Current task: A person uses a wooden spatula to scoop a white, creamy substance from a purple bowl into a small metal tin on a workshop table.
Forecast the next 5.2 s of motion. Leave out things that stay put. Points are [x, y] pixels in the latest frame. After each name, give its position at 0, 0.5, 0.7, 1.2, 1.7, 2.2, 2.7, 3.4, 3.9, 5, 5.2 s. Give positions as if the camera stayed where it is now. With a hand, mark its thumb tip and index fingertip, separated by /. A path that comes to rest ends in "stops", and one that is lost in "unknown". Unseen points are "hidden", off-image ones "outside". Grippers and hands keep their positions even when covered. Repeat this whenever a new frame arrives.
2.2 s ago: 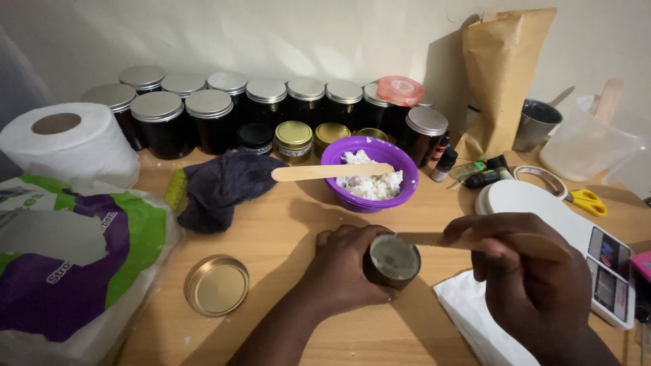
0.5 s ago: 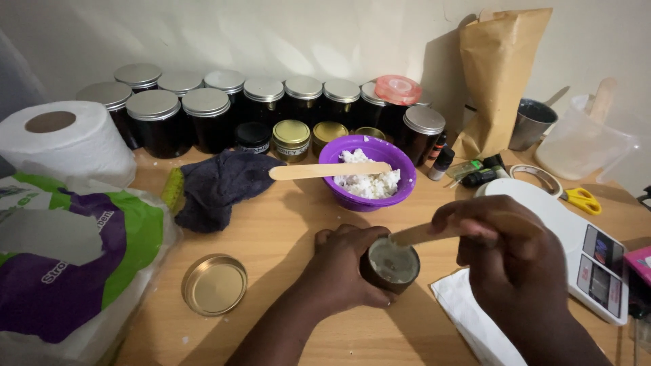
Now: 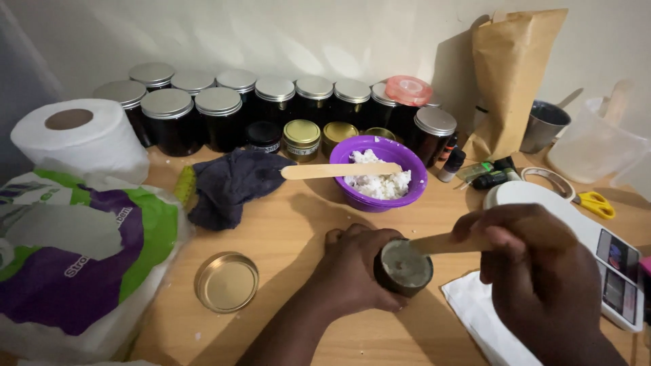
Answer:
wooden spatula with cut tip: [486, 239] [463, 250] [461, 251] [487, 235] [503, 239] [451, 242] [482, 241] [485, 231] [481, 227] [483, 225] [496, 237]
left hand: [399, 313]/[404, 245] [400, 307]/[401, 260] [401, 307]/[398, 263] [395, 303]/[407, 241] [412, 320]/[401, 230] [403, 310]/[402, 262] [400, 312]/[404, 251] [400, 309]/[400, 237] [400, 308]/[398, 234] [405, 305]/[400, 239] [410, 311]/[402, 231]
right hand: [491, 220]/[474, 235] [471, 243]/[441, 246] [472, 251]/[437, 248] [512, 215]/[479, 232] [519, 216]/[497, 235] [465, 232]/[443, 233] [489, 233]/[461, 244] [497, 220]/[475, 241] [496, 216]/[466, 233] [503, 205]/[466, 209] [508, 211]/[470, 229]

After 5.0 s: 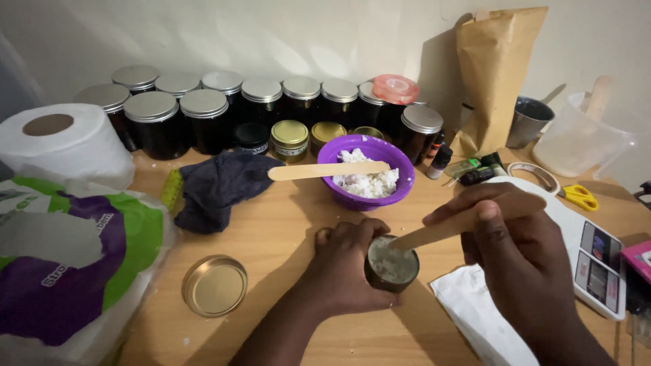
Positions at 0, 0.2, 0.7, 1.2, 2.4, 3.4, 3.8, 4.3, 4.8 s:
wooden spatula with cut tip: [463, 222] [475, 233] [422, 224] [424, 213] [419, 220] [409, 219] [419, 223] [419, 219] [400, 229]
left hand: [392, 302]/[387, 237] [398, 309]/[390, 229] [394, 301]/[386, 239] [388, 298]/[379, 239] [390, 294]/[385, 240] [390, 298]/[387, 244] [391, 299]/[384, 218] [394, 302]/[385, 237] [391, 302]/[388, 251]
right hand: [481, 201]/[447, 206] [485, 207]/[451, 226] [489, 139]/[480, 211] [471, 142]/[473, 204] [441, 161]/[462, 194] [431, 161]/[434, 197] [438, 155]/[464, 198] [452, 156]/[466, 218] [421, 180]/[406, 229]

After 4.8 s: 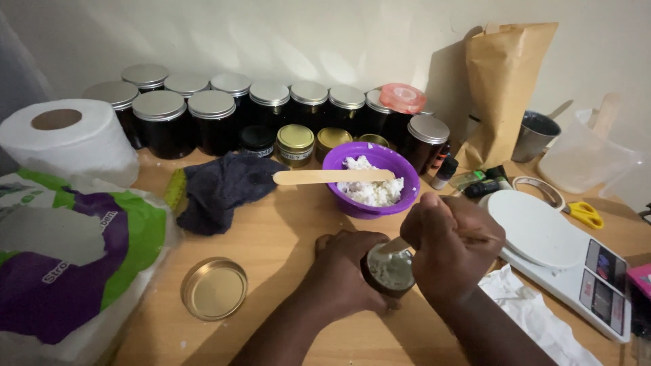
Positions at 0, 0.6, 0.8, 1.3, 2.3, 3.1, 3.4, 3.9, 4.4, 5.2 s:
wooden spatula with cut tip: [409, 241] [437, 229] [432, 235] [424, 232] [435, 245] [427, 229] [433, 229] [436, 228] [433, 242] [433, 230]
left hand: [394, 315]/[393, 262] [398, 314]/[390, 226] [396, 311]/[394, 247] [398, 312]/[393, 244] [399, 310]/[389, 270] [403, 311]/[391, 244] [396, 310]/[394, 229] [402, 311]/[387, 243] [394, 311]/[395, 249] [395, 305]/[392, 243]
right hand: [432, 193]/[415, 241] [451, 169]/[478, 215] [452, 168]/[467, 226] [443, 173]/[445, 207] [414, 213]/[423, 263] [446, 169]/[462, 193] [449, 163]/[471, 195] [462, 163]/[486, 204] [436, 203]/[432, 255] [444, 175]/[473, 215]

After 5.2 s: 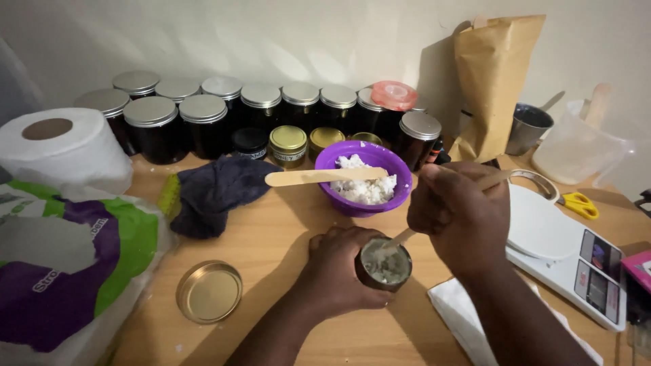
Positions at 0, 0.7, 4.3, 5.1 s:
wooden spatula with cut tip: [419, 226] [406, 226] [449, 236] [462, 254]
right hand: [428, 170]/[458, 209] [417, 162]/[435, 207] [466, 211]/[471, 207] [462, 237]/[432, 259]

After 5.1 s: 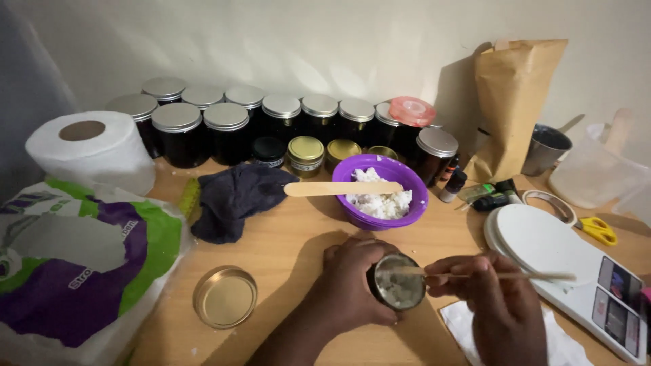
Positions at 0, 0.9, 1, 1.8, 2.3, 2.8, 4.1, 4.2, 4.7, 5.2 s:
small round metal tin: [397, 283] [399, 277] [396, 274] [374, 255] [365, 240] [388, 272] [388, 282] stops
wooden spatula with cut tip: [478, 274] [479, 316] [467, 282] [454, 270] [461, 268] [496, 249] [416, 215] [415, 211] [393, 212] [417, 204]
left hand: [400, 323]/[404, 265] [396, 309]/[399, 243] [397, 309]/[398, 244] [384, 282]/[371, 217] [380, 263]/[355, 211] [412, 304]/[379, 247] [306, 178]/[336, 181] [304, 178]/[333, 180] [298, 179]/[331, 175] [296, 176]/[331, 176]
right hand: [479, 258]/[448, 277] [459, 309]/[437, 300] [474, 295]/[453, 295] [458, 251]/[430, 263] [464, 255]/[452, 262] [514, 240]/[486, 247] [416, 230]/[405, 214] [413, 234]/[404, 215] [396, 247]/[383, 223] [417, 228]/[405, 211]

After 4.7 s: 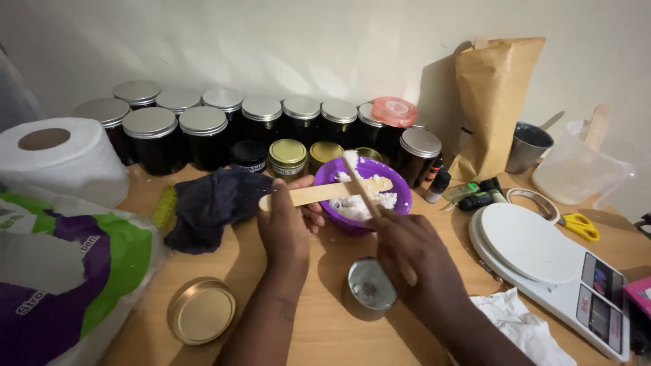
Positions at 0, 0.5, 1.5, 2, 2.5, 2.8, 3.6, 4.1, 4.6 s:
wooden spatula with cut tip: [376, 215] [401, 205] [415, 203] [401, 211] [394, 213] [417, 205] [444, 214] [435, 190] [390, 196]
left hand: [279, 182]/[314, 177] [277, 179]/[313, 179] [286, 170]/[311, 163] [306, 170]/[311, 191] [268, 178]/[294, 194] [267, 172]/[293, 197] [286, 173]/[309, 199] [275, 169]/[299, 198] [271, 168]/[300, 195]
right hand: [380, 250]/[366, 226] [401, 230]/[389, 213] [413, 226]/[406, 205] [402, 235]/[391, 214] [398, 242]/[386, 222] [418, 218]/[410, 200] [464, 205]/[435, 212] [463, 182]/[443, 189] [384, 194]/[382, 187]

